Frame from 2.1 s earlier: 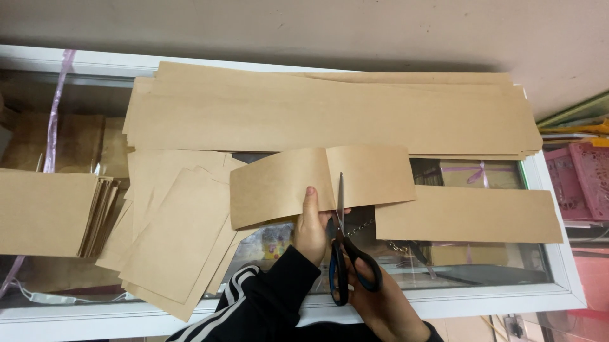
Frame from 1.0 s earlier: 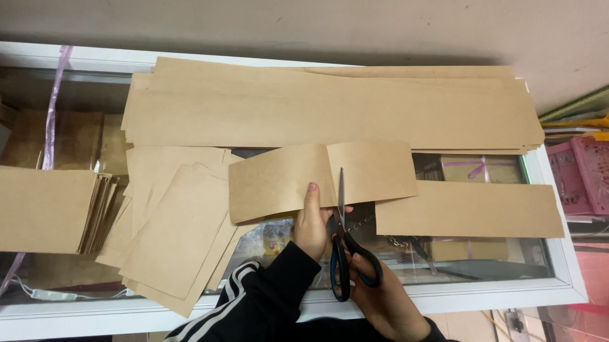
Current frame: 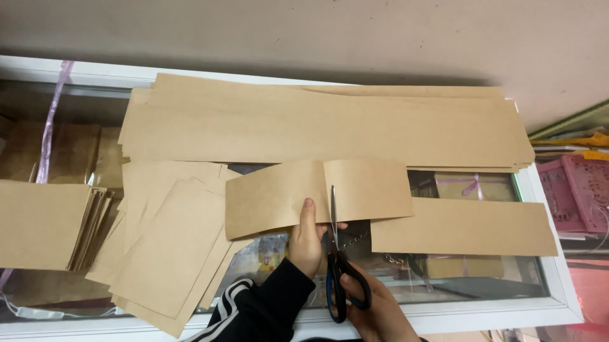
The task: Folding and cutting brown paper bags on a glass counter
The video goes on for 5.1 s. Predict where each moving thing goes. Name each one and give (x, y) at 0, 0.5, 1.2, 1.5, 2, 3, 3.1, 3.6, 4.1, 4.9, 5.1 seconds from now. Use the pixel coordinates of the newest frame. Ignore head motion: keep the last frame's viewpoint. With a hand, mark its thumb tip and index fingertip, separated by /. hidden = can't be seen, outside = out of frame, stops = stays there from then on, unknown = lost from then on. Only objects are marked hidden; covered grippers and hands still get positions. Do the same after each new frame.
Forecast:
black and blue scissors: (338, 256) (339, 254) (339, 253) (340, 253) (339, 254) (338, 255) (340, 253) (341, 244) (340, 246) (345, 244) (345, 244)
left hand: (307, 198)/(348, 227) (320, 199)/(342, 221) (321, 199)/(343, 219) (322, 200)/(344, 220) (323, 200)/(345, 220) (320, 199)/(342, 215) (322, 200)/(345, 220) (321, 201)/(347, 226) (318, 202)/(345, 225) (318, 205)/(335, 208) (319, 201)/(321, 188)
right hand: (342, 276)/(329, 263) (343, 273)/(330, 260) (343, 275)/(333, 256) (344, 274)/(333, 258) (343, 278)/(336, 255) (341, 280)/(335, 258) (342, 277)/(336, 256) (342, 266)/(335, 240) (342, 271)/(336, 244) (347, 262)/(333, 234) (348, 262)/(335, 246)

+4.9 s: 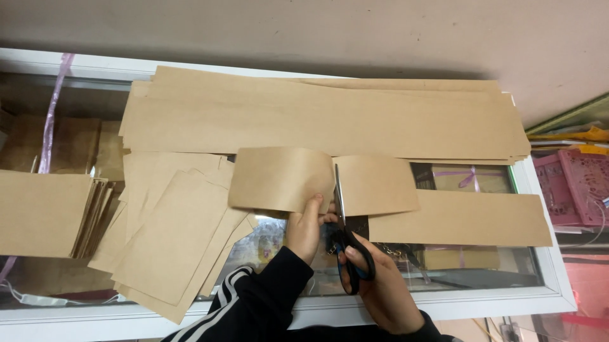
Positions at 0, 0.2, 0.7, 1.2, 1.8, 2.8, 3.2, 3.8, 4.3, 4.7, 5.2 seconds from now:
black and blue scissors: (344, 233) (344, 234) (343, 237) (357, 236) (361, 218) (497, 215) (571, 224) outside outside outside outside
short creased brown paper strip: (324, 183) (323, 181) (319, 182) (320, 185) (326, 184) (343, 195) (392, 225) (398, 225) (323, 190) (221, 222) (221, 222)
left hand: (319, 195)/(334, 199) (319, 192)/(321, 180) (308, 188)/(310, 174) (310, 187)/(312, 176) (315, 187)/(321, 179) (341, 204)/(335, 192) (358, 248)/(352, 220) (359, 235)/(349, 215) (289, 224)/(266, 194) (166, 246)/(123, 220) (367, 243)/(369, 235)
right hand: (346, 250)/(333, 224) (348, 250)/(335, 236) (344, 253)/(333, 240) (342, 249)/(329, 239) (342, 242)/(331, 235) (455, 244)/(475, 222) (495, 252)/(507, 231) (505, 246)/(505, 231) (481, 234)/(478, 226) (386, 240)/(418, 202) (440, 234)/(442, 209)

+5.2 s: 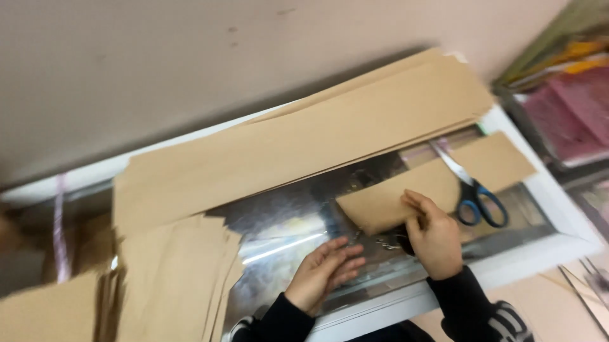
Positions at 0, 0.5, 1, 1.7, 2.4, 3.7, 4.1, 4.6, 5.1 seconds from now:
long brown paper strip: (433, 186) (357, 257) (338, 269) (343, 257) (359, 278) (342, 244) (344, 262) (367, 275) (368, 278)
left hand: (343, 251)/(348, 241) (338, 221)/(357, 251) (322, 247)/(326, 240) (332, 238)/(344, 232) (353, 251)/(364, 254) (274, 214)/(275, 215) (338, 248)/(317, 224) (371, 280)/(371, 256) (364, 276)/(358, 282)
right hand: (414, 218)/(406, 193) (377, 288)/(365, 293) (371, 289)/(388, 300) (373, 263)/(386, 238) (366, 238)/(358, 226) (404, 243)/(402, 238) (394, 248)/(396, 221) (369, 275)/(371, 270) (380, 272)/(380, 275)

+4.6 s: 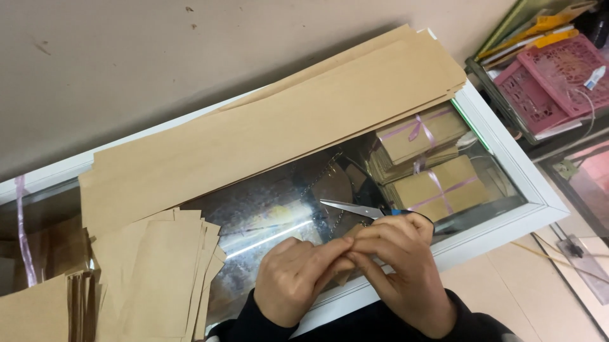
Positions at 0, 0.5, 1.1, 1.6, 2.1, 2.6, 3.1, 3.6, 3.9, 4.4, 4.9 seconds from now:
black and blue scissors: (379, 215) (379, 215) (379, 215) (379, 215) (379, 215) (379, 215) (379, 215) (385, 214) (385, 215) (306, 301) (320, 290)
long brown paper strip: (346, 256) (349, 258) (364, 261) (297, 239) (284, 231) (336, 274) (315, 240) (232, 205) (213, 203) (209, 208) (208, 212)
left hand: (347, 260)/(347, 236) (341, 257)/(335, 263) (346, 269)/(343, 236) (264, 227)/(269, 233) (232, 225)/(230, 216) (310, 257)/(332, 224) (309, 251)/(310, 239) (231, 209)/(265, 234) (228, 204)/(251, 232) (247, 213)/(254, 224) (252, 213)/(249, 210)
right hand: (346, 256)/(348, 251) (356, 252)/(356, 255) (399, 245)/(402, 251) (405, 237)/(404, 229) (343, 265)/(338, 276) (360, 274)/(368, 283) (392, 224)/(399, 244) (401, 239)/(389, 223) (390, 243)/(396, 217) (345, 327)/(320, 296) (337, 339)/(317, 285)

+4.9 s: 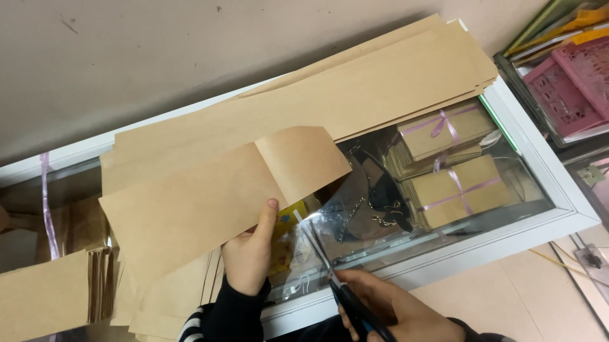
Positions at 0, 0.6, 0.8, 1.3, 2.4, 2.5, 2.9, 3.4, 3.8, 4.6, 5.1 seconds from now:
black and blue scissors: (337, 283) (348, 255) (351, 255) (349, 260) (352, 258) (351, 258) (350, 259) (348, 258) (346, 255) stops
long brown paper strip: (226, 198) (276, 203) (279, 201) (276, 205) (277, 205) (277, 206) (278, 206) (280, 205) (278, 207) (274, 203) (279, 196)
left hand: (271, 202)/(267, 198) (313, 218)/(311, 210) (312, 217)/(313, 212) (313, 217)/(314, 210) (313, 217)/(317, 216) (312, 218)/(314, 210) (313, 217)/(318, 214) (313, 217)/(318, 237) (313, 218)/(311, 211) (306, 215)/(307, 245) (307, 215)/(308, 242)
right hand: (351, 332)/(330, 278) (365, 284)/(333, 250) (367, 283)/(336, 250) (366, 285)/(334, 253) (365, 284)/(334, 252) (366, 283)/(335, 252) (364, 283)/(334, 254) (358, 280)/(334, 251) (357, 278)/(337, 251) (355, 282)/(337, 252) (353, 283)/(337, 253)

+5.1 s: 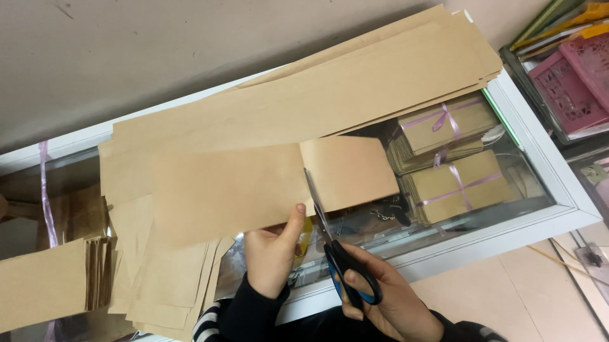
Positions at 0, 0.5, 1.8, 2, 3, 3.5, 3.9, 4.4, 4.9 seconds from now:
black and blue scissors: (330, 243) (331, 242) (335, 242) (334, 243) (336, 243) (340, 240) (340, 240) (342, 235) (338, 233)
long brown paper strip: (274, 186) (261, 201) (293, 178) (292, 178) (280, 184) (305, 181) (310, 183) (318, 187) (318, 193)
left hand: (302, 206)/(303, 233) (302, 207)/(295, 196) (301, 205)/(297, 199) (302, 206)/(306, 209) (306, 208)/(311, 219) (306, 211)/(312, 225) (309, 212)/(314, 216) (316, 213)/(322, 220) (313, 217)/(319, 235)
right hand: (347, 274)/(332, 245) (347, 272)/(332, 242) (347, 275)/(332, 241) (345, 273)/(331, 240) (345, 273)/(331, 239) (351, 272)/(338, 242) (353, 268)/(338, 241) (354, 264)/(340, 238) (350, 259)/(336, 234)

